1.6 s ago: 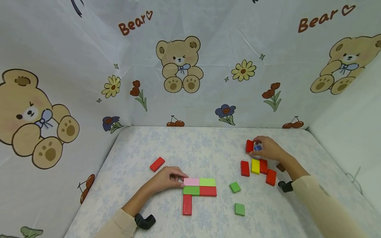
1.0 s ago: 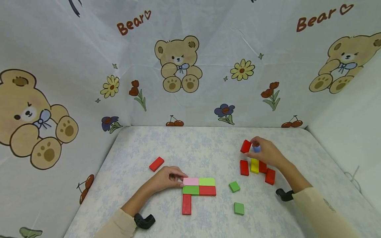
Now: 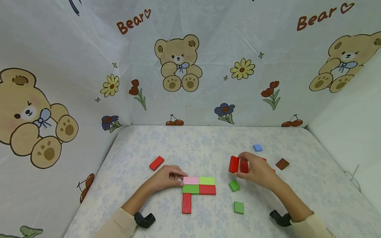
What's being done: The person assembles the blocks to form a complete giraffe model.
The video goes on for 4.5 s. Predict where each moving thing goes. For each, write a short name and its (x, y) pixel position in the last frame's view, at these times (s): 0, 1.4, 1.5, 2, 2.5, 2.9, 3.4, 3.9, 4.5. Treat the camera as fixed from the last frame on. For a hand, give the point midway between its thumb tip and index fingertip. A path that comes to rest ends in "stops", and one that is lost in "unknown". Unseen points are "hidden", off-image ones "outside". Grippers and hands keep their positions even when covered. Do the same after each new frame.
red rectangular block: (234, 165) (219, 204) (219, 205) (217, 205) (216, 204) (216, 204) stops
right hand: (240, 168) (222, 206) (222, 208) (221, 209) (221, 209) (221, 213) (220, 211) stops

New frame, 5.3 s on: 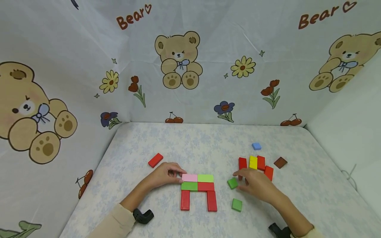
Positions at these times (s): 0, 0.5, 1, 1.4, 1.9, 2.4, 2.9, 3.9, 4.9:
green square block: (233, 183) (232, 183) (225, 186) (212, 201) (195, 211) (190, 218) (184, 220) (182, 215) (184, 214)
right hand: (239, 184) (237, 187) (231, 192) (217, 206) (201, 215) (195, 222) (190, 226) stops

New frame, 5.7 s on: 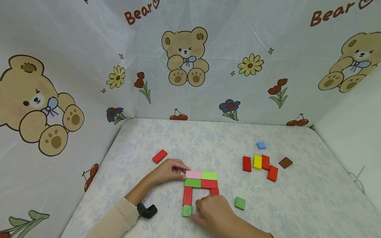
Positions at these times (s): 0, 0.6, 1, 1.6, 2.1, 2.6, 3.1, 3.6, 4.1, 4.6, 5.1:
green square block: (240, 203) (240, 203) (240, 203) (240, 203) (236, 206) (226, 218) (222, 220) (218, 216) stops
right hand: (198, 218) (218, 204) (234, 193) (245, 210) (240, 212) (232, 225) (228, 227) (225, 225) (224, 222) (223, 222) (227, 219)

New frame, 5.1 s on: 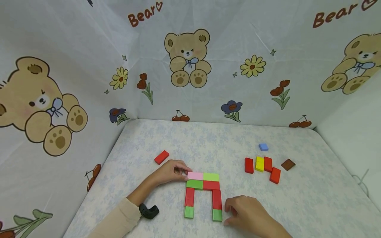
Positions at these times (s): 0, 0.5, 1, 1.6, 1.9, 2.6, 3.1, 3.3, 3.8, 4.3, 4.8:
red rectangular block: (249, 165) (249, 165) (249, 165) (249, 165) (250, 165) (247, 165) (239, 168) (234, 171) (229, 174) (225, 175) (225, 175)
right hand: (229, 220) (246, 179) (254, 160) (252, 164) (253, 166) (250, 167) (242, 171) (238, 174) (232, 177) (228, 178) (227, 178)

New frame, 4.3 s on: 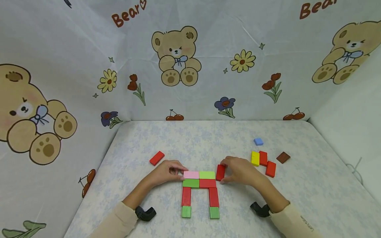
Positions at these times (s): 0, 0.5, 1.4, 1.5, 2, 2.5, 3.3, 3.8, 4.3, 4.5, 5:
yellow rectangular block: (255, 159) (255, 159) (255, 159) (255, 159) (256, 158) (255, 157) (237, 155) (227, 155) (227, 155) (227, 155) (222, 157)
right hand: (223, 175) (223, 175) (248, 155) (252, 154) (258, 159) (259, 161) (240, 157) (231, 157) (231, 151) (231, 152) (226, 155)

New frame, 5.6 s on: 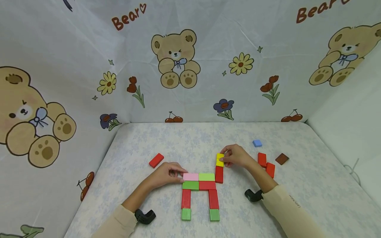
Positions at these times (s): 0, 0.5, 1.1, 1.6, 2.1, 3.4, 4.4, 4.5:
red rectangular block: (262, 159) (262, 159) (262, 159) (262, 159) (263, 159) (245, 150) (226, 146) (225, 146)
right hand: (223, 158) (225, 157) (249, 148) (262, 153) (264, 162) (246, 152) (227, 147) (227, 147)

